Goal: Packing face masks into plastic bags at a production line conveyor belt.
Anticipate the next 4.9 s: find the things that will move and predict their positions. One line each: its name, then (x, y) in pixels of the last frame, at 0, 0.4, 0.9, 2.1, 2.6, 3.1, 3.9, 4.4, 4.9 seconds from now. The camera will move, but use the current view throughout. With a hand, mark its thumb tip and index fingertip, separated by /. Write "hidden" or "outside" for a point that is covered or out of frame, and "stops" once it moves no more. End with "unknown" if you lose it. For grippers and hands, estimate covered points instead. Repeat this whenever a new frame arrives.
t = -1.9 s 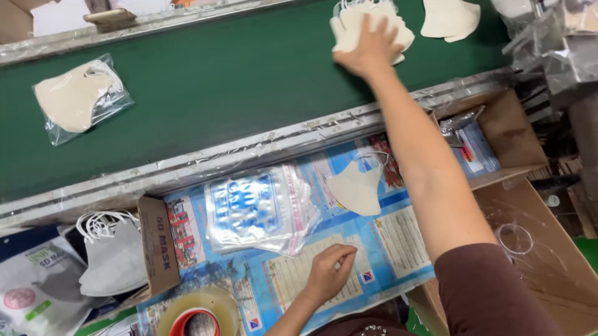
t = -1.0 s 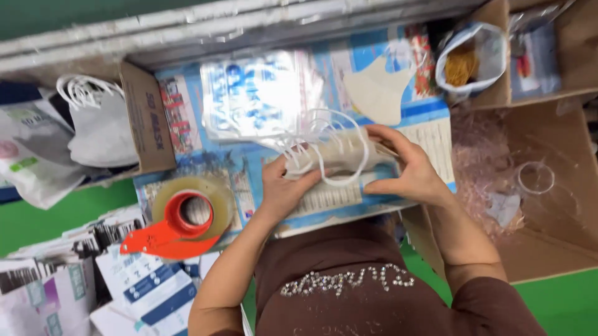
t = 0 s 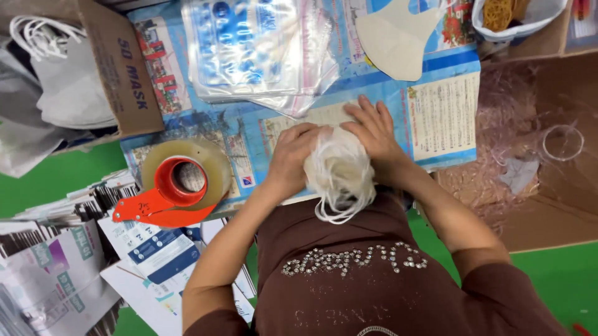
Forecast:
stack of cream face masks: (340, 168) (341, 151) (366, 163) (331, 31) (351, 97) (367, 173) (344, 161) (337, 160) (340, 194)
clear plastic bag: hidden hidden hidden (237, 40) (336, 107) (327, 193) (343, 162) (336, 155) (337, 181)
left hand: (330, 167)/(331, 137) (326, 166)/(323, 155) (338, 168)/(350, 144) (280, 36)/(277, 32) (324, 135)/(325, 124) (362, 183)/(358, 165) (348, 151)/(341, 136) (339, 146)/(331, 142) (347, 167)/(339, 119)
right hand: (346, 160)/(344, 125) (348, 174)/(341, 142) (355, 159)/(358, 124) (324, 59)/(332, 30) (342, 120)/(341, 93) (354, 193)/(346, 171) (363, 146)/(365, 137) (382, 144)/(388, 122) (348, 130)/(349, 115)

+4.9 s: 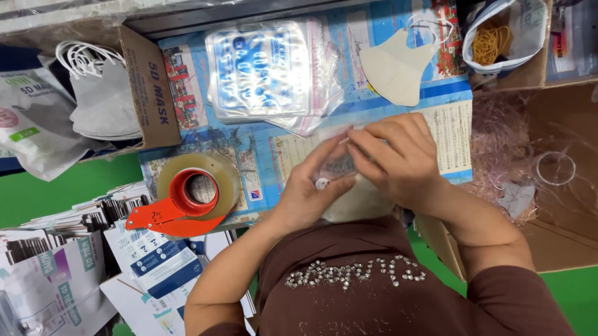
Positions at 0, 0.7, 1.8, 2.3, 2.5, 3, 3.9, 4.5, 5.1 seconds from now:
stack of cream face masks: (355, 194) (367, 183) (392, 212) (384, 165) (340, 88) outside outside hidden hidden
clear plastic bag: (353, 182) (365, 173) (388, 209) (382, 164) (339, 83) outside outside outside hidden
stack of cream face masks: hidden hidden hidden hidden hidden outside (367, 76) (392, 175) (339, 168)
left hand: (353, 181)/(347, 136) (346, 172)/(350, 145) (310, 189)/(320, 194) (325, 168)/(320, 165) (276, 107)/(271, 103) (363, 152)/(364, 143) (315, 142)/(306, 96) (283, 175)/(303, 128) (332, 176)/(332, 152)
right hand: (355, 146)/(357, 132) outside (417, 174)/(410, 182) (403, 127)/(410, 111) (431, 96)/(429, 80) outside (393, 100)/(392, 65) (352, 169)/(350, 135) (343, 163)/(347, 131)

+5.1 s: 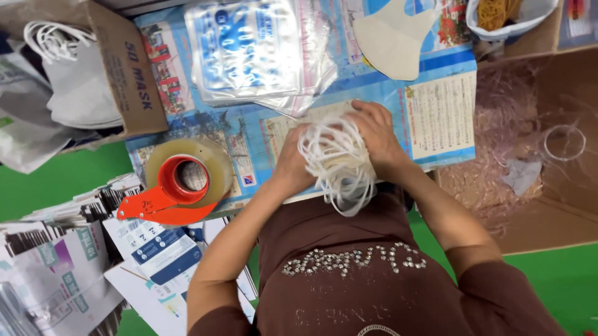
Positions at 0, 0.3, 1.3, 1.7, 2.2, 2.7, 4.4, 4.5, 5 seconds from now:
stack of cream face masks: (340, 163) (347, 177) (334, 28) (344, 97) (364, 162) (340, 162) (368, 177) (374, 185) (373, 210)
clear plastic bag: hidden hidden (241, 41) (317, 118) (322, 185) (333, 164) (368, 166) (379, 176) (384, 205)
left hand: (334, 170)/(333, 145) (342, 181)/(345, 161) (278, 40)/(275, 39) (309, 123)/(306, 116) (351, 181)/(346, 161) (349, 164)/(346, 143) (342, 153)/(356, 137) (346, 156)/(362, 140) (318, 179)/(333, 172)
right hand: (345, 156)/(348, 123) (342, 158)/(341, 135) (319, 61)/(324, 30) (342, 112)/(334, 91) (341, 174)/(337, 157) (356, 159)/(354, 149) (512, 188)/(515, 181) (497, 167)/(503, 166) (405, 168)/(399, 163)

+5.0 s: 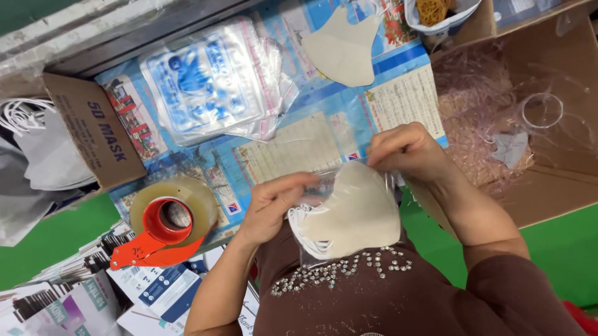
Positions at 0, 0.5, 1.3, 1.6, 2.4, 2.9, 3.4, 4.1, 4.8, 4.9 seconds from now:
stack of cream face masks: (349, 213) (341, 194) outside outside outside hidden hidden hidden hidden hidden
clear plastic bag: (346, 211) (335, 193) outside outside outside outside hidden hidden hidden hidden
stack of cream face masks: hidden hidden hidden hidden hidden outside outside (261, 119) (312, 170) (289, 136)
left hand: (295, 191)/(310, 180) (297, 199)/(295, 194) (330, 120)/(334, 106) (345, 145)/(346, 138) (337, 145)/(340, 137) (337, 144)/(339, 137) (340, 149)/(341, 141) (273, 136)/(256, 104) (196, 160)/(272, 145) (216, 155)/(281, 145)
right hand: (378, 164)/(372, 161) (374, 162)/(376, 153) (352, 81)/(350, 67) outside outside outside outside (321, 113)/(310, 77) (338, 145)/(321, 120) (324, 159)/(316, 127)

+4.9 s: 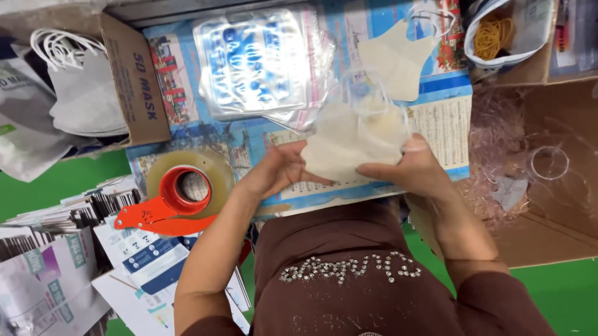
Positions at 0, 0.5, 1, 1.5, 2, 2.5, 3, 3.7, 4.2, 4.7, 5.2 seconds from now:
stack of cream face masks: (355, 138) (343, 168) (365, 184) (368, 190) (361, 161) (345, 37) (375, 107) (358, 168) (350, 146) (364, 203) (361, 185)
clear plastic bag: hidden hidden hidden hidden hidden (255, 57) (334, 130) (347, 180) (348, 142) (356, 184) (354, 171)
left hand: (265, 138)/(327, 143) (345, 181)/(348, 159) (349, 188)/(353, 164) (352, 190)/(365, 172) (327, 146)/(336, 138) (289, 45)/(288, 42) (334, 149)/(328, 133) (355, 194)/(355, 156) (341, 157)/(323, 154) (351, 182)/(350, 128) (342, 173)/(337, 119)
right hand: (372, 168)/(368, 133) (347, 172)/(350, 135) (359, 174)/(355, 148) (353, 175)/(349, 145) (356, 157)/(347, 129) (330, 73)/(337, 45) (350, 135)/(353, 104) (338, 195)/(335, 170) (407, 140)/(412, 137) (363, 140)/(364, 123) (408, 110)/(414, 97)

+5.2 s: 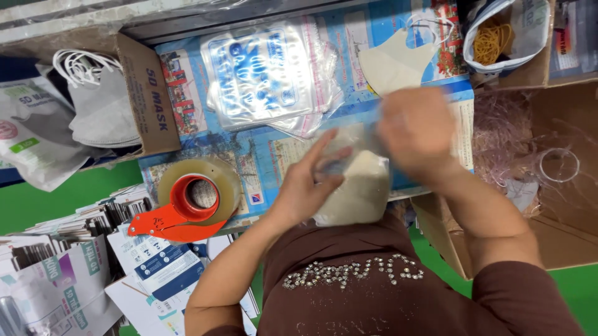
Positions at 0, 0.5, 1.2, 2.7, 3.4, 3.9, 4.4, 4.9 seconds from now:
stack of cream face masks: (357, 189) (363, 195) (362, 220) outside hidden hidden hidden hidden
clear plastic bag: (353, 177) (360, 185) (361, 217) outside hidden hidden hidden hidden
stack of cream face masks: hidden hidden hidden hidden outside outside (327, 135) (359, 167)
left hand: (341, 179)/(334, 128) (342, 165)/(356, 150) (314, 190)/(325, 188) (379, 155)/(382, 148) (373, 156)/(377, 152) (370, 159)/(373, 150) (324, 158)/(316, 135) (246, 134)/(318, 143)
right hand: (398, 116)/(402, 104) (503, 177)/(509, 175) (398, 190)/(393, 185) (378, 123)/(379, 112) outside outside (358, 165)/(357, 120) (349, 163)/(348, 132)

